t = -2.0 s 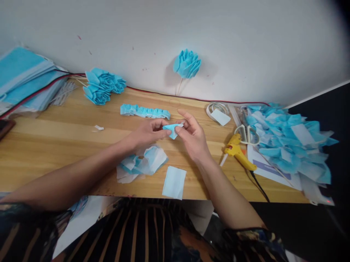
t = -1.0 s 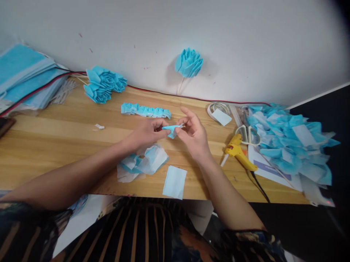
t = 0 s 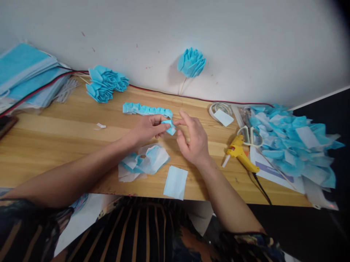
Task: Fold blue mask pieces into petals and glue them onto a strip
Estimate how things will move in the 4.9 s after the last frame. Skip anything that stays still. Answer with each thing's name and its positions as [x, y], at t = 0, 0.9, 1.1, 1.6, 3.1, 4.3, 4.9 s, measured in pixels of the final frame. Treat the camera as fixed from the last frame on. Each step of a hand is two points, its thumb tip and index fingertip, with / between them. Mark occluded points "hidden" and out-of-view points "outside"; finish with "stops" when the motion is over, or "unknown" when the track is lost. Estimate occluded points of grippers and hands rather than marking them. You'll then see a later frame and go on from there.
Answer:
small folded blue mask petal: [170, 127] [170, 126] [169, 125] [166, 127] [170, 128] [181, 120] [177, 121]
left hand: [172, 126]/[168, 128] [173, 123]/[169, 126] [172, 125]/[169, 126] [171, 119]/[166, 125] [171, 123]/[167, 127] [122, 75]/[116, 101] [85, 128]/[94, 126]
right hand: [180, 131]/[179, 109] [183, 131]/[181, 107] [183, 131]/[182, 107] [180, 134]/[181, 109] [177, 126]/[176, 134] [187, 121]/[187, 126] [183, 122]/[184, 127]

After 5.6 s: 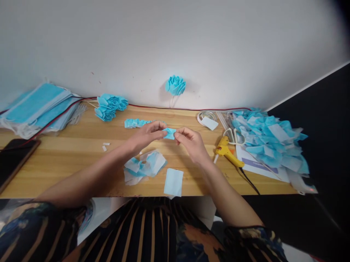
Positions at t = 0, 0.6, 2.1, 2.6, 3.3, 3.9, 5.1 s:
small folded blue mask petal: [170, 134] [167, 134] [162, 134] [161, 134] [159, 130] [160, 131] [164, 137]
yellow hot glue gun: [225, 151] [225, 151] [225, 151] [225, 151] [226, 150] [222, 145] [176, 131]
left hand: [168, 133]/[167, 133] [166, 134]/[164, 134] [163, 134]/[160, 135] [163, 135]/[159, 137] [159, 131]/[153, 135] [161, 132]/[153, 136] [162, 137]/[159, 140]
right hand: [174, 133]/[175, 137] [171, 134]/[172, 138] [166, 134]/[167, 138] [165, 134]/[166, 139] [233, 155]/[231, 141] [215, 148]/[212, 136] [167, 131]/[167, 132]

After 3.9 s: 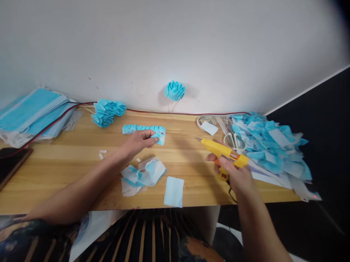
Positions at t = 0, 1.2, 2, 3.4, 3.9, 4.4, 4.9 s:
small folded blue mask petal: [159, 138] [163, 144] [163, 142] [156, 139] [157, 141] [157, 142] [157, 139]
yellow hot glue gun: [223, 153] [176, 138] [175, 138] [187, 152] stops
left hand: [160, 139]/[152, 143] [162, 144]/[158, 147] [162, 143]/[160, 146] [157, 134]/[154, 140] stops
right hand: [216, 156]/[213, 142] [166, 138]/[167, 139] [166, 142]/[165, 130] [184, 152]/[180, 137] [181, 151]/[178, 138] [178, 156]/[179, 136] [179, 157]/[179, 137]

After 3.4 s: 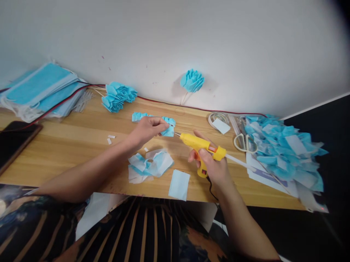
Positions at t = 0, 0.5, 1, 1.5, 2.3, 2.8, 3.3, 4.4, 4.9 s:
small folded blue mask petal: [168, 130] [169, 133] [169, 134] [169, 131] [168, 130] [168, 129] [171, 133] [176, 129] [176, 131]
yellow hot glue gun: [202, 148] [201, 147] [200, 148] [202, 149] [198, 149] [209, 149] [239, 162] [243, 163] [243, 163]
right hand: [197, 147]/[193, 132] [195, 146]/[190, 132] [190, 151]/[192, 130] [191, 152]/[192, 131] [186, 153]/[189, 132] [199, 154]/[203, 130] [239, 166]/[239, 150] [183, 130]/[184, 125] [183, 134]/[180, 121]

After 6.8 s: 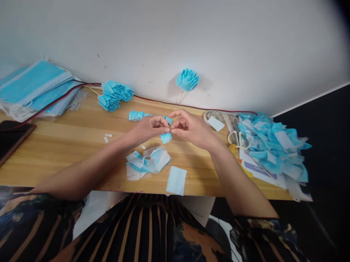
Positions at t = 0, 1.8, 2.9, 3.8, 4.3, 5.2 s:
small folded blue mask petal: [166, 137] [182, 120] [167, 127] [164, 131] [163, 133] [162, 134]
yellow hot glue gun: [236, 154] [236, 154] hidden [207, 129] [193, 123] [190, 121]
left hand: [172, 132]/[166, 130] [166, 127]/[162, 133] [168, 120]/[165, 127] unknown
right hand: [173, 132]/[169, 119] [187, 119]/[190, 115] [219, 140]/[215, 129] [205, 128]/[199, 129] [190, 123]/[188, 131] [185, 123]/[188, 131]

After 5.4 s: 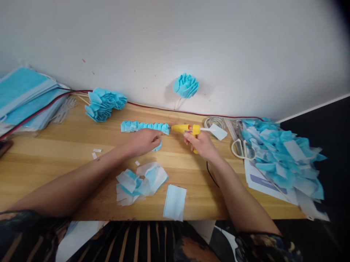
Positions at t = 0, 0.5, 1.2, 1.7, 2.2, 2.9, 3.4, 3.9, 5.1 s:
small folded blue mask petal: [157, 146] [158, 145] [161, 139] [163, 143] [181, 128] [173, 130] [172, 130] stops
yellow hot glue gun: [188, 131] [185, 135] [219, 161] [227, 168] stops
left hand: [158, 139]/[157, 144] [158, 139]/[157, 145] [162, 131]/[158, 138] [165, 134]/[160, 142] [155, 135]/[161, 132] [154, 136]/[155, 137] [154, 136]/[155, 138] [154, 136]/[156, 137] [158, 136]/[161, 135]
right hand: [182, 133]/[186, 141] [180, 139]/[181, 127] [216, 154]/[210, 140] [169, 144]/[172, 140] [187, 129]/[191, 122] [178, 130]/[180, 123] [176, 130]/[177, 123] [175, 131]/[176, 123] [176, 129]/[175, 121]

